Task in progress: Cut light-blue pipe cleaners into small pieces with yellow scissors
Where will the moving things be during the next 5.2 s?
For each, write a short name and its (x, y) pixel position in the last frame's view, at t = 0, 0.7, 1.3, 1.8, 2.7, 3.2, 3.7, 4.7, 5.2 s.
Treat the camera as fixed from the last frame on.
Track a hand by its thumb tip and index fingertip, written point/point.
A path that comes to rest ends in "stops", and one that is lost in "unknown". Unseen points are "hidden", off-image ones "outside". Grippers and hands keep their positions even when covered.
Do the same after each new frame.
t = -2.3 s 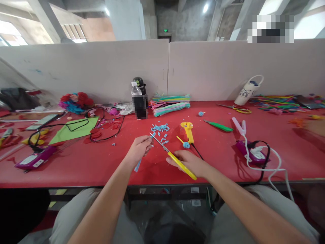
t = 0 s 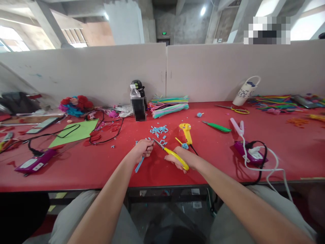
yellow-handled scissors: (170, 152) (182, 139) (182, 138) (176, 155) (171, 159) (171, 159) (171, 155) (179, 143) (181, 142)
light-blue pipe cleaners: (143, 156) (156, 163) (161, 160) (146, 141) (149, 143) (149, 143) (150, 145) (159, 157) (167, 157)
left hand: (156, 141)/(154, 146) (168, 156)/(169, 145) (170, 156)/(166, 163) (149, 139)/(149, 145) (154, 142)/(153, 148) (156, 143)/(154, 149) (157, 143)/(155, 147) (165, 157)/(168, 150) (170, 157)/(167, 164)
right hand: (164, 160)/(174, 164) (166, 150)/(175, 152) (168, 150)/(177, 148) (169, 161)/(176, 165) (167, 165)/(173, 169) (166, 166)/(173, 169) (165, 162)/(176, 167) (167, 153)/(175, 156) (171, 151)/(176, 152)

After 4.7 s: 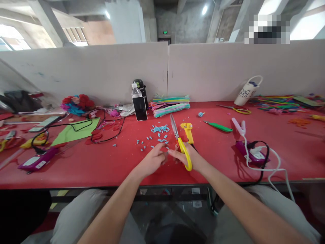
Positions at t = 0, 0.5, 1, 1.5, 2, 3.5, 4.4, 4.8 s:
yellow-handled scissors: (180, 142) (183, 141) (177, 155) (173, 158) (173, 158) (179, 143) (177, 155) (176, 157)
light-blue pipe cleaners: (160, 156) (168, 156) (148, 136) (154, 139) (155, 140) (165, 156) (151, 136) (150, 135)
left hand: (167, 156)/(169, 149) (172, 156)/(169, 163) (150, 135)/(150, 142) (156, 140)/(155, 146) (158, 141)/(156, 147) (172, 158)/(173, 148) (152, 137)/(152, 144) (151, 136)/(151, 143)
right hand: (168, 152)/(176, 155) (172, 150)/(177, 151) (171, 159)/(178, 164) (168, 163)/(175, 167) (167, 163)/(175, 167) (167, 153)/(176, 154) (172, 162)/(183, 164) (171, 164)/(182, 167)

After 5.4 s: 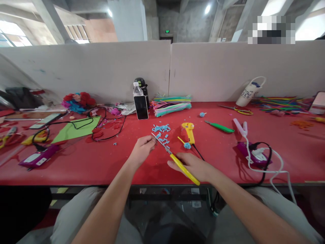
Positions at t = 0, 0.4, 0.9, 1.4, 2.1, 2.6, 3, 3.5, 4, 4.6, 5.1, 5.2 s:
yellow-handled scissors: (175, 159) (174, 158) (172, 153) (172, 153) (176, 149) (183, 139) (184, 138) (183, 144) (175, 158) (173, 159) stops
light-blue pipe cleaners: (155, 138) (155, 140) (154, 142) (155, 142) (158, 143) (168, 153) (170, 153) (156, 138) (151, 135) (154, 137) stops
left hand: (158, 140)/(156, 146) (159, 142)/(157, 148) (160, 144)/(156, 146) (160, 144)/(155, 146) (162, 143)/(159, 149) (169, 155)/(168, 139) (169, 153)/(171, 152) (155, 140)/(155, 146) (151, 137)/(152, 143) (155, 140)/(154, 146) stops
right hand: (170, 166)/(180, 167) (169, 164)/(180, 168) (169, 160)/(178, 164) (168, 161)/(176, 165) (169, 153)/(178, 161) (171, 149)/(178, 149) (172, 148)/(178, 149) (174, 153)/(182, 155) (170, 164)/(179, 166) (168, 165)/(176, 167) (167, 163)/(178, 167) (167, 162)/(178, 167)

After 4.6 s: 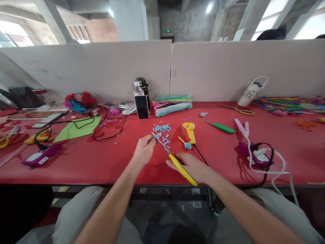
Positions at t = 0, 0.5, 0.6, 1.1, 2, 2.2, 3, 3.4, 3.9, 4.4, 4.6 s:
yellow-handled scissors: (173, 159) (173, 158) (173, 158) (173, 153) (176, 150) (182, 144) (182, 141) (185, 139) (177, 152) (174, 157) (173, 157)
light-blue pipe cleaners: (155, 137) (156, 137) (157, 137) (157, 138) (158, 140) (168, 150) (172, 157) (172, 155) (153, 133) (153, 132) (155, 135)
left hand: (156, 140)/(155, 145) (156, 141)/(155, 146) (157, 141)/(156, 146) (159, 140)/(159, 144) (162, 142)/(160, 147) (168, 153)/(169, 157) (173, 160)/(172, 166) (172, 155)/(169, 163) (151, 136)/(152, 142) (152, 134)/(151, 142) (157, 137)/(155, 145)
right hand: (168, 165)/(176, 167) (167, 163)/(179, 167) (168, 162)/(179, 167) (166, 157)/(179, 165) (168, 153)/(178, 161) (170, 150)/(179, 155) (174, 156)/(179, 153) (175, 150)/(181, 150) (172, 160)/(181, 162) (168, 164)/(177, 167) (167, 163)/(176, 166)

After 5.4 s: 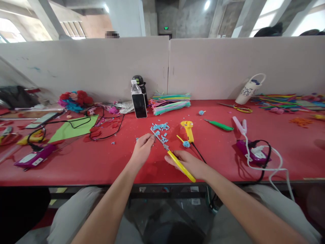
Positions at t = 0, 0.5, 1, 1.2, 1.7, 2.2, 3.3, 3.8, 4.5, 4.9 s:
yellow-handled scissors: (172, 155) (172, 155) (172, 155) (172, 153) (171, 146) (172, 147) (178, 140) (178, 141) (183, 136) (178, 144)
light-blue pipe cleaners: (154, 135) (154, 135) (155, 135) (156, 134) (156, 136) (156, 137) (170, 156) (171, 155) (171, 153) (149, 131)
left hand: (156, 137)/(153, 144) (156, 138)/(153, 144) (156, 138)/(153, 145) (157, 138)/(153, 144) (159, 137)/(155, 141) (159, 137)/(156, 142) (174, 156)/(172, 164) (176, 157)/(174, 167) (171, 154)/(169, 162) (150, 133)/(149, 141)
right hand: (166, 162)/(176, 164) (166, 161)/(176, 165) (166, 161)/(176, 165) (167, 158)/(177, 165) (162, 152)/(177, 160) (163, 153)/(175, 158) (172, 157)/(177, 154) (175, 160)/(176, 156) (173, 152)/(178, 149) (171, 154)/(178, 157)

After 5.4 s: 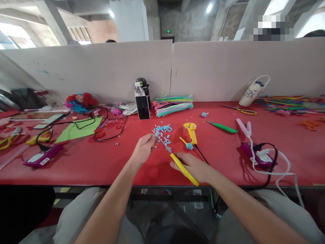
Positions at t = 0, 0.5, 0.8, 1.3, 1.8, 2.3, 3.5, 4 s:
yellow-handled scissors: (175, 158) (174, 158) (174, 157) (174, 153) (176, 157) (182, 142) (190, 136) (181, 146)
light-blue pipe cleaners: (155, 136) (158, 136) (158, 137) (158, 136) (160, 138) (170, 151) (175, 155) (153, 132)
left hand: (158, 136)/(156, 143) (158, 138)/(157, 146) (158, 138)/(156, 146) (159, 137)/(159, 144) (161, 137)/(159, 145) (172, 151)/(169, 160) (174, 155)/(169, 163) (151, 136)/(152, 142)
right hand: (170, 164)/(177, 166) (170, 164)/(176, 166) (172, 164)/(177, 166) (174, 163)/(181, 165) (173, 164)/(181, 167) (173, 153)/(181, 156) (179, 153)/(184, 147) (173, 154)/(183, 157)

